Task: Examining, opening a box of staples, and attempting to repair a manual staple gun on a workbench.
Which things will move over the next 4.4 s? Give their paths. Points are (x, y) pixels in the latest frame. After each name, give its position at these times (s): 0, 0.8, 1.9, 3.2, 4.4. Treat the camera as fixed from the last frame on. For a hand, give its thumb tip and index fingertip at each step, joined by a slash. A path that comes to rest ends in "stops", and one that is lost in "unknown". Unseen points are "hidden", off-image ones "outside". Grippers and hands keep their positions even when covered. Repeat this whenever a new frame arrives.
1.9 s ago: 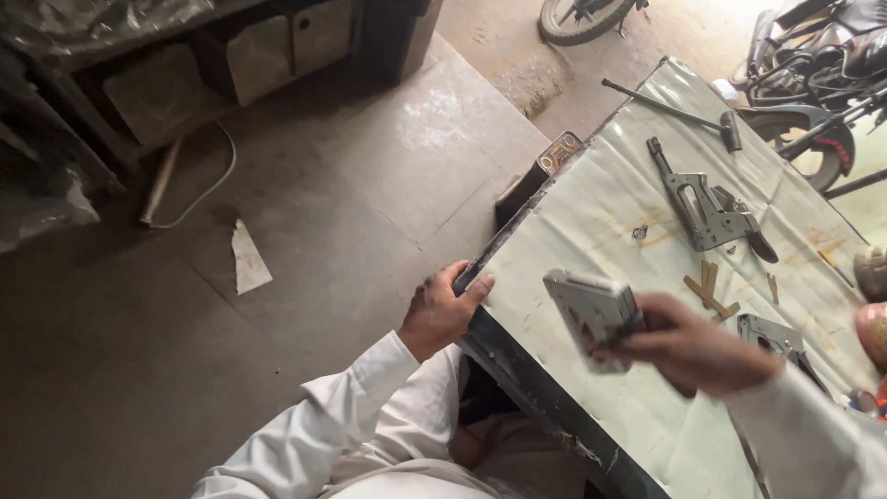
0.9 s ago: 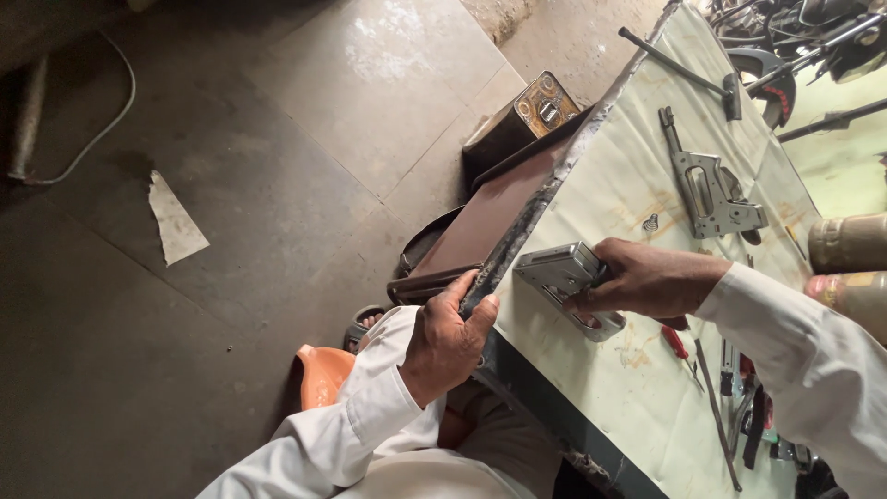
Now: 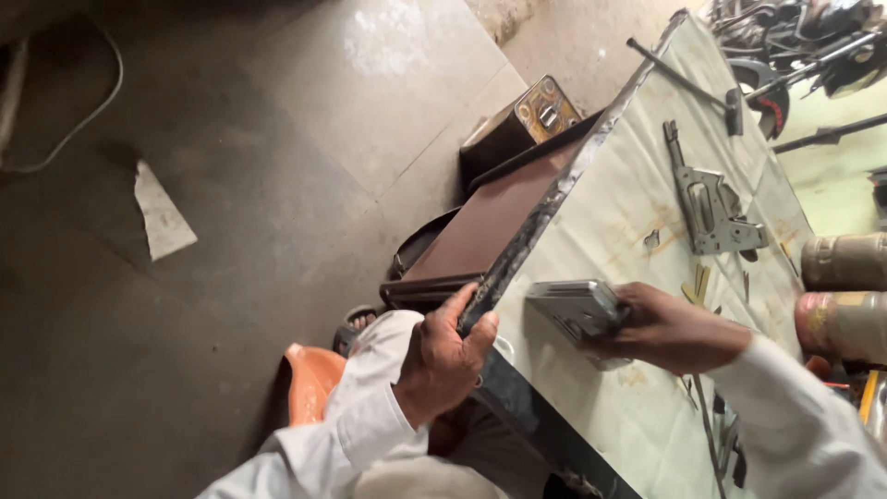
silver staple gun with red-trimmed grip: (579, 319) (594, 267) (593, 262) outside (622, 432)
left hand: (491, 317)/(474, 283) (505, 322)/(493, 299) (508, 322)/(498, 301) (672, 494)/(668, 440) (604, 436)/(603, 408)
right hand: (596, 349)/(596, 336) (605, 286)/(597, 269) (580, 286)/(602, 288) outside outside

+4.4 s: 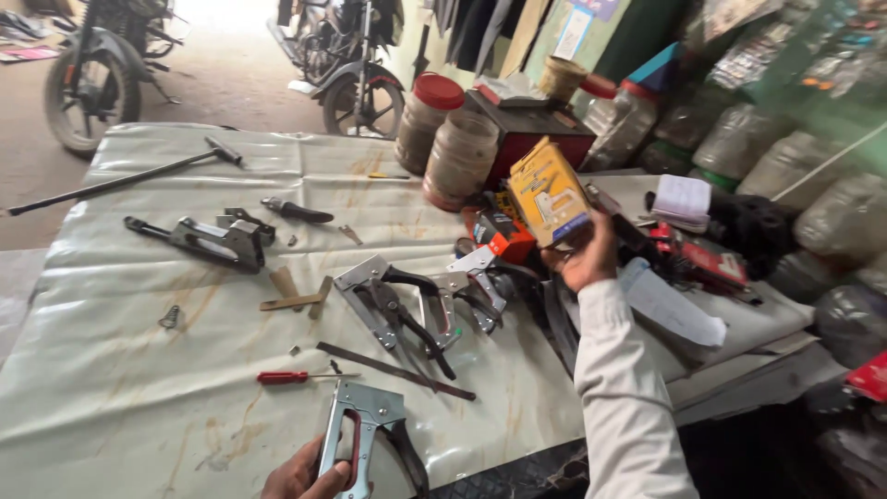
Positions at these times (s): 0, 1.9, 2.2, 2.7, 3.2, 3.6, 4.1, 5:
silver staple gun with red-trimmed grip: (366, 432) (393, 420) (406, 428) stops
red Miles staple gun box: hidden (635, 261) (554, 307) (258, 439) (207, 475) (278, 489) (358, 405) (326, 427)
yellow staple gun box: (549, 194) (519, 484) stops
left hand: (340, 465)/(341, 433) (364, 440)/(349, 427) (391, 433)/(384, 414) (275, 470)/(276, 417) outside/(167, 456) outside/(190, 468) (264, 461)/(303, 410) (211, 482)/(277, 413)
right hand: (585, 210)/(557, 210) (615, 323)/(667, 305) (612, 369)/(565, 343) (325, 473)/(313, 428) outside/(556, 484) outside outside unknown

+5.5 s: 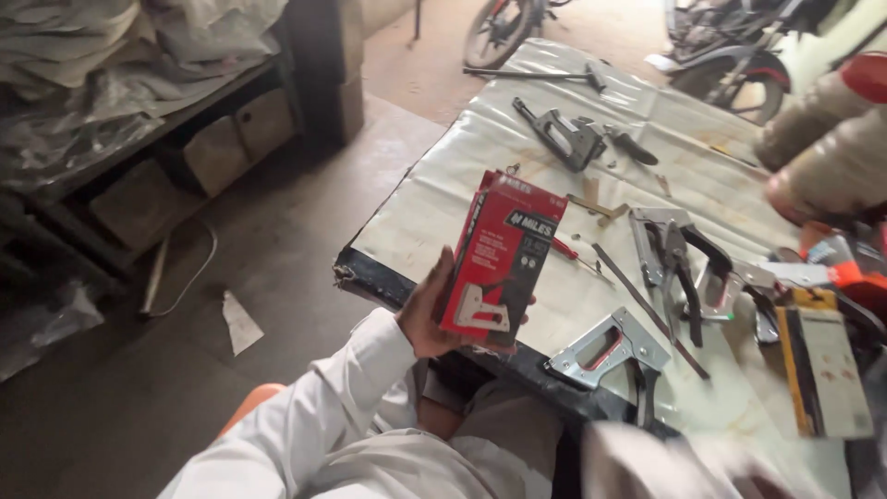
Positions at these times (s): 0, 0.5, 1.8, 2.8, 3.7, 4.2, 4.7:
red Miles staple gun box: (502, 261) (463, 230) (464, 200) (452, 232) (519, 196) (511, 201) (508, 199)
white cloth rag: (672, 469) (400, 257) (485, 264) (501, 235) (523, 279) stops
left hand: (441, 243)/(518, 263) (426, 276)/(470, 280) (435, 247)/(446, 233) (448, 263)/(441, 220) (497, 213)/(505, 181) (480, 177)/(495, 152) (487, 218)/(494, 169)
right hand: (480, 468)/(490, 425) (463, 264)/(460, 241) (468, 243)/(477, 223) (494, 168)/(501, 149) (579, 190)/(568, 186) (532, 232)/(547, 175) (525, 243)/(539, 179)

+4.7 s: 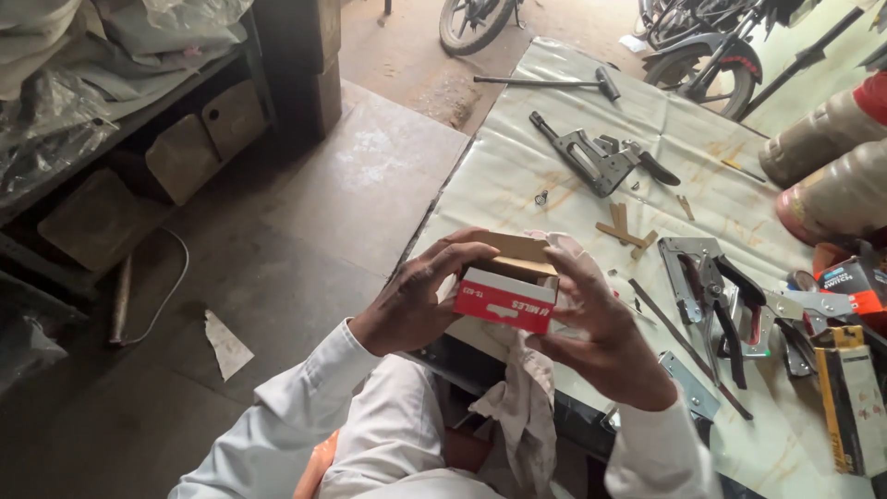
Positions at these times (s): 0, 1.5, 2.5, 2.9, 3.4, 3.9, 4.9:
red Miles staple gun box: (506, 284) (512, 307) (510, 329) (529, 320) (508, 326) (496, 327) (531, 344)
left hand: (477, 300)/(489, 249) (473, 319)/(509, 281) (477, 353)/(513, 311) (483, 341)/(488, 294) (463, 346)/(452, 330) (448, 309)/(442, 280) (466, 320)/(452, 295)
right hand: (533, 340)/(542, 261) (550, 361)/(546, 336) (559, 346)/(560, 344) (587, 322)/(585, 301) (569, 329)/(563, 313) (525, 343)/(524, 324) (588, 332)/(572, 317)

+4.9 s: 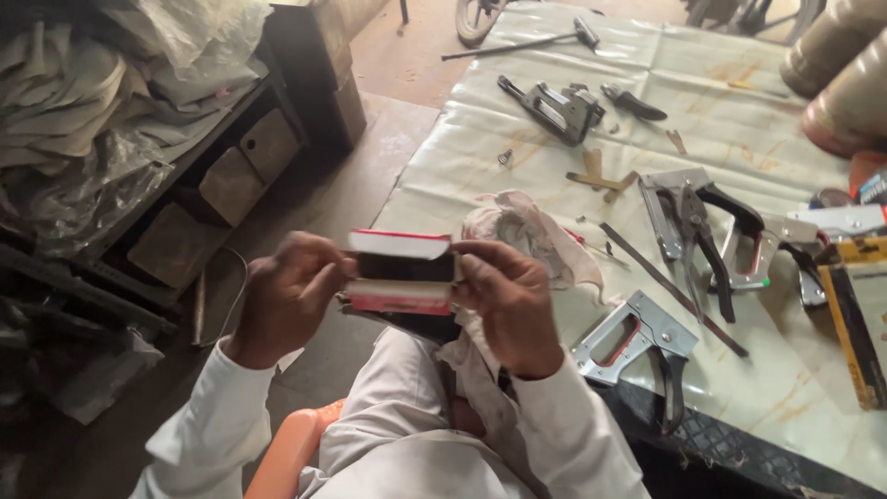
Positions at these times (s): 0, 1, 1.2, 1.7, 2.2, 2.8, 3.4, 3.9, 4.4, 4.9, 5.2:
silver staple gun with red-trimmed grip: (638, 344) (638, 344) (638, 344) (621, 352) (624, 360) (466, 327) (378, 310) (388, 294) (410, 271) (418, 247) (416, 248)
red Miles staple gun box: (401, 273) (402, 254) (394, 262) (425, 257) (426, 243) stops
left hand: (343, 260)/(329, 239) (387, 269)/(383, 226) (380, 278)/(387, 235) (403, 265)/(403, 230) (436, 181)/(437, 203) (445, 321)/(468, 330) (345, 294)/(383, 311) (360, 279)/(398, 284) (381, 263)/(414, 262) (389, 234)/(420, 235) (390, 229)/(421, 240)
right hand: (471, 260)/(457, 248) (427, 264)/(451, 231) (468, 296)/(500, 264) (594, 353)/(669, 349) (652, 383)/(665, 385) (494, 354)/(512, 329) (384, 312)/(399, 326) (406, 268)/(402, 280) (420, 271)/(414, 270) (425, 244)/(421, 248) (428, 244)/(432, 231)

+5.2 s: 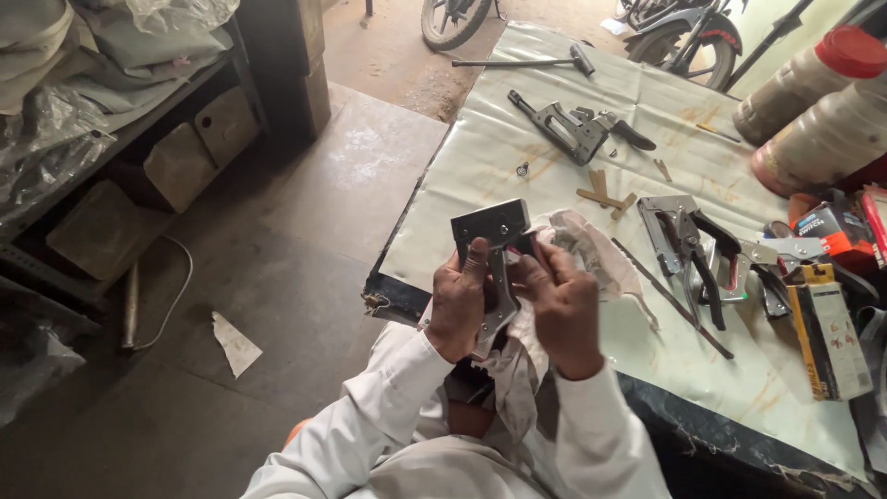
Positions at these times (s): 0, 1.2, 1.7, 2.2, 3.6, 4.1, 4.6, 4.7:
silver staple gun with red-trimmed grip: (493, 261) (577, 263) (652, 262) (611, 185) (564, 211) (589, 230) (632, 302) (644, 313)
red Miles staple gun box: (497, 257) (498, 262) (500, 227) (513, 247) (505, 288) (523, 275) (549, 303) (565, 311)
left hand: (478, 241)/(500, 253) (526, 292)/(495, 249) (502, 294)/(467, 187) (511, 310)/(484, 203) (486, 279)/(508, 247) (538, 340)/(520, 211) (570, 371)/(560, 246) (575, 383)/(576, 253)
right hand: (523, 260)/(518, 247) (574, 295)/(578, 279) (653, 292)/(680, 268) (614, 223)/(587, 203) (573, 243)/(553, 228) (605, 259)/(588, 240) (663, 315)/(668, 298) (672, 315)/(683, 305)

